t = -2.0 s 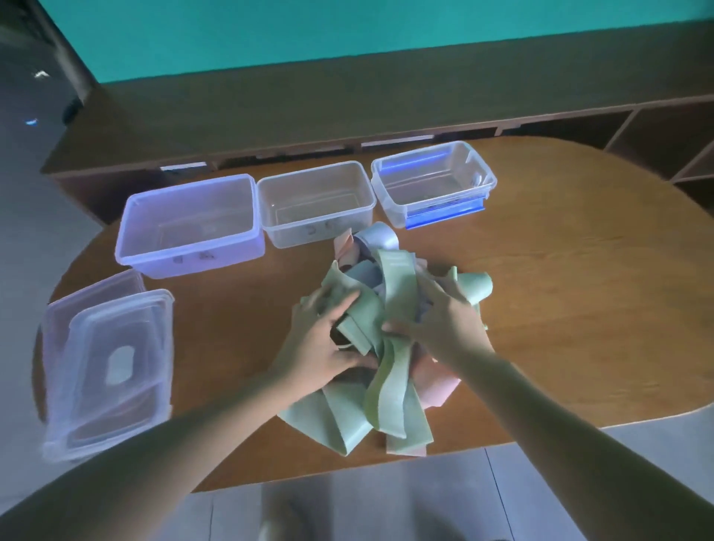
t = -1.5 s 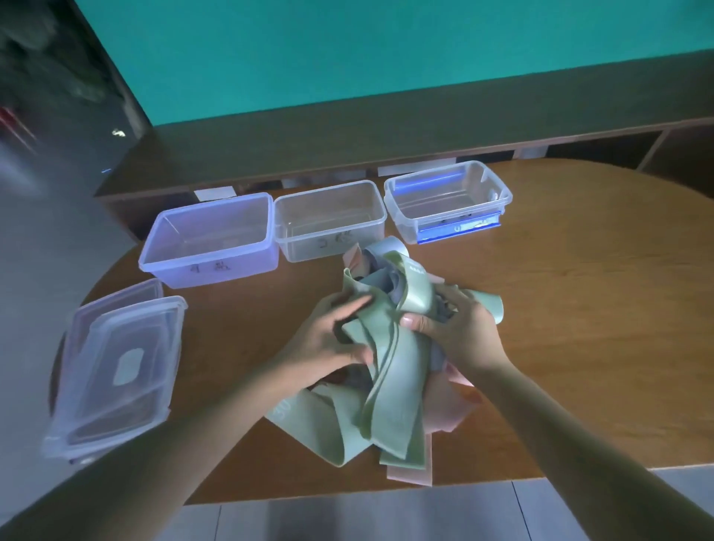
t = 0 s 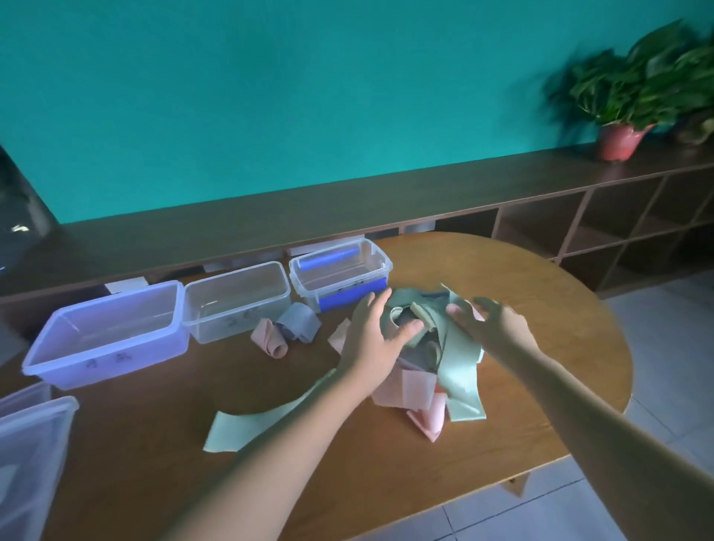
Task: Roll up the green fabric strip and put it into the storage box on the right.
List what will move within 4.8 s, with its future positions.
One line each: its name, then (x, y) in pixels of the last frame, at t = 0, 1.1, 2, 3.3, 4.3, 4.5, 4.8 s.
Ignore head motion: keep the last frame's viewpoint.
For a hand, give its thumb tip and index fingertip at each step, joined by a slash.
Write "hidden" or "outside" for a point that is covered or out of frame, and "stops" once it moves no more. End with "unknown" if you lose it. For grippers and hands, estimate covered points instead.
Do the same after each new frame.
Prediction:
green fabric strip: (271, 419) (256, 429) (240, 424) (225, 461) (234, 421) (231, 436) (209, 467)
pile of green, pink and blue fabric strips: (424, 351) (432, 338) stops
left hand: (419, 319)/(389, 286) (194, 460)/(178, 429) (152, 459)/(152, 452) (106, 453)/(98, 443) (182, 349)/(207, 341) (179, 399)/(200, 384) (231, 509)/(229, 500)
right hand: (451, 303)/(468, 304) (292, 437)/(309, 403) (304, 423)/(313, 387) (326, 431)/(324, 426) (277, 445)/(289, 433) (285, 458)/(290, 447) (265, 511)/(265, 511)

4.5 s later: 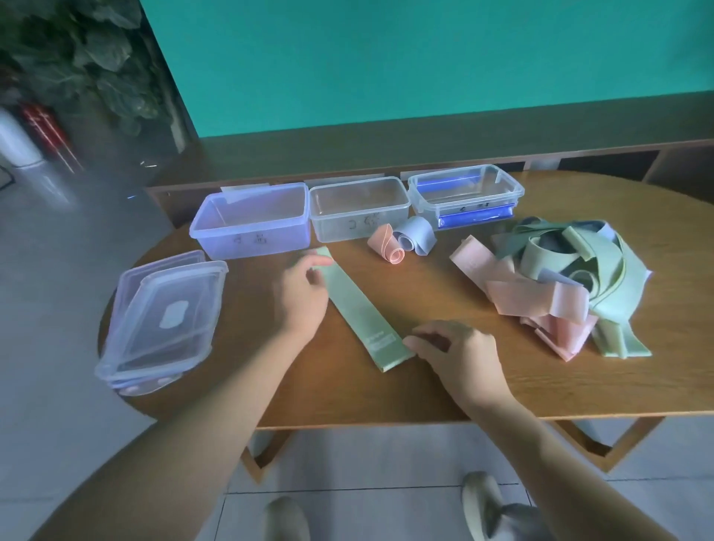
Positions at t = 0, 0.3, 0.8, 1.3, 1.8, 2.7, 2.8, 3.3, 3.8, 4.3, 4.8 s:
green fabric strip: (359, 311) (350, 323) (350, 337) (345, 333) (344, 336) stops
left hand: (313, 275)/(332, 265) (365, 363)/(365, 355) (367, 401)/(359, 400) (361, 399)/(351, 400) (365, 418)/(355, 406) (356, 409)/(354, 411) (356, 410)/(355, 410) (352, 403)/(353, 408) (357, 399)/(348, 410) (357, 403)/(344, 396) (365, 411)/(363, 408)
right hand: (409, 340)/(413, 333) (392, 376)/(392, 376) (386, 389)/(384, 386) (377, 407)/(376, 396) (375, 419)/(377, 407) (379, 412)/(389, 409) (380, 410)/(390, 407) (378, 408)/(382, 404) (381, 401)/(394, 409) (378, 404)/(390, 394) (384, 409)/(381, 406)

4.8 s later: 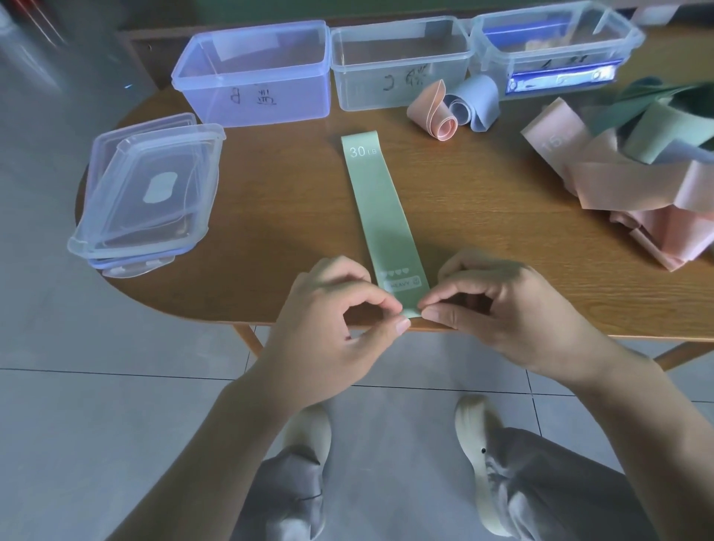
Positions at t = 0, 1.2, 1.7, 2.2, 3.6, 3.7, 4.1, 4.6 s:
green fabric strip: (384, 223) (382, 219) (382, 217) (380, 216) (379, 208) (379, 208) (379, 204) (378, 201)
left hand: (402, 312)/(399, 308) (392, 293)/(391, 296) (387, 289)/(388, 291) (391, 297)/(387, 286) (380, 268)/(386, 262) (380, 268)/(387, 260) (395, 275)/(392, 265) (380, 255)/(384, 249)
right hand: (427, 312)/(422, 309) (419, 290)/(420, 287) (417, 295)/(411, 291) (414, 284)/(419, 285) (412, 257)/(415, 259) (412, 258)/(416, 255) (412, 252)/(416, 252) (408, 265)/(407, 250)

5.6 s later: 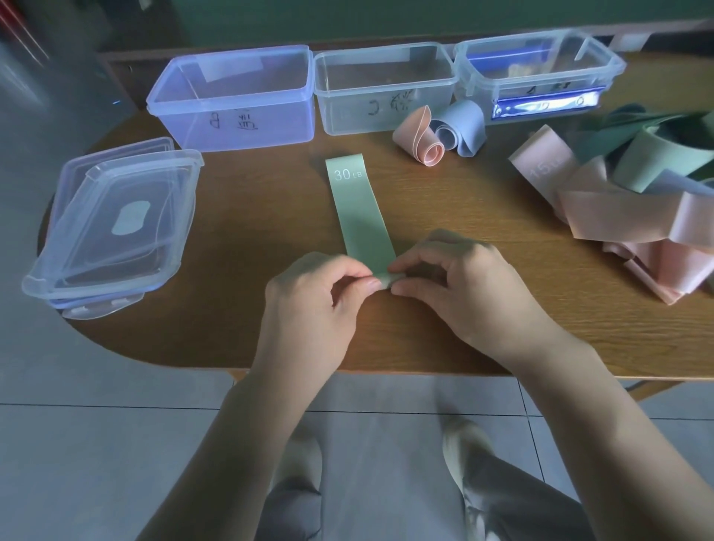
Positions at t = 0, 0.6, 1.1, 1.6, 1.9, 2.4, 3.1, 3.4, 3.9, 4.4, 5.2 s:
green fabric strip: (361, 225) (359, 220) (357, 216) (370, 244) (378, 259) (376, 252) (375, 245) (373, 243) (384, 264) (384, 256) (383, 244)
left hand: (376, 278)/(364, 276) (357, 270)/(353, 260) (361, 270)/(356, 254) (356, 292)/(357, 282) (361, 313)/(364, 303) (361, 295)/(370, 292) (369, 289)/(367, 269) (371, 293)/(367, 273) (364, 300)/(367, 283) (366, 277)/(366, 267) (374, 275)/(373, 249)
right hand: (394, 284)/(392, 268) (394, 273)/(390, 257) (391, 265)/(385, 246) (403, 293)/(395, 274) (415, 313)/(402, 294) (408, 288)/(408, 287) (395, 295)/(394, 272) (398, 282)/(395, 264) (407, 295)/(403, 289) (396, 296)/(395, 273) (397, 272)/(395, 249)

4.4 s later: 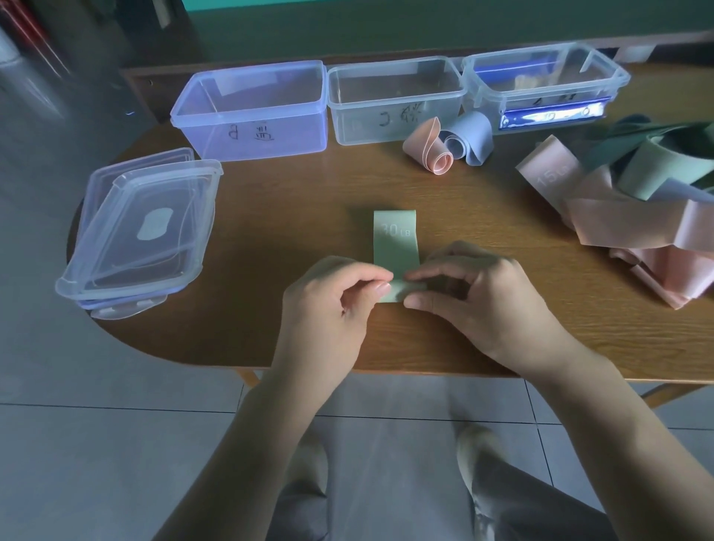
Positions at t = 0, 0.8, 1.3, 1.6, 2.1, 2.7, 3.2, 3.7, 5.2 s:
green fabric strip: (396, 260) (395, 249) (397, 241) (396, 239) (395, 232) (394, 228) (396, 220) (387, 219) (390, 198)
left hand: (379, 281)/(379, 271) (387, 278)/(386, 254) (380, 251)/(378, 234) (383, 266)/(383, 237) (374, 247)/(372, 225) (384, 254)/(384, 220) (375, 227)/(377, 204) (379, 234)/(380, 212) (378, 211)/(379, 182)
right hand: (408, 299)/(407, 276) (409, 276)/(407, 254) (406, 269)/(411, 241) (411, 258)/(412, 232) (408, 242)/(409, 227) (408, 229)/(408, 218) (400, 221)/(401, 209) (400, 214)/(402, 205) (402, 204)/(399, 183)

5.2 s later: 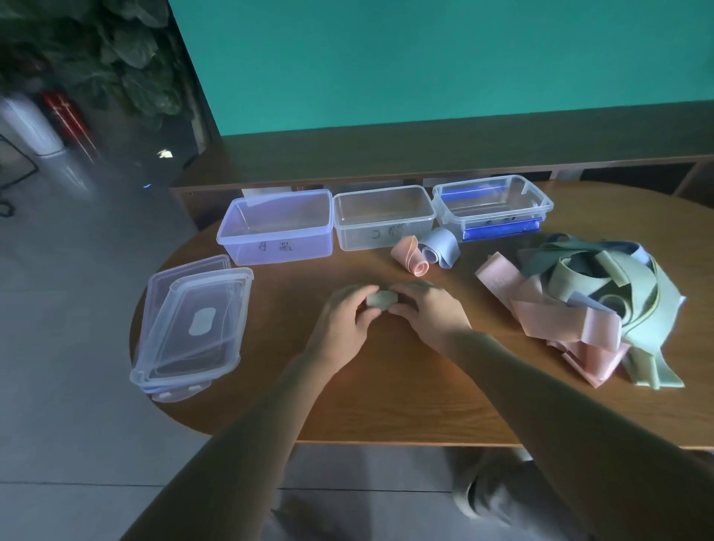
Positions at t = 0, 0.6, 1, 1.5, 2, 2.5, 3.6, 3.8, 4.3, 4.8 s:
green fabric strip: (382, 299) (408, 282) (488, 209) (477, 184) (456, 205) (447, 204) stops
left hand: (373, 309)/(373, 287) (402, 289)/(404, 274) (481, 215)/(473, 206) (472, 194)/(467, 191) (468, 212)/(445, 172) (468, 218)/(445, 163) (467, 220)/(446, 168) (469, 219)/(448, 169) (469, 219)/(446, 170) (470, 219)/(453, 165)
right hand: (391, 303)/(388, 286) (416, 294)/(417, 273) (509, 213)/(506, 207) (482, 182)/(486, 177) (455, 204)/(463, 200) (446, 205)/(454, 197) (443, 204)/(451, 196) (449, 201)/(450, 193) stops

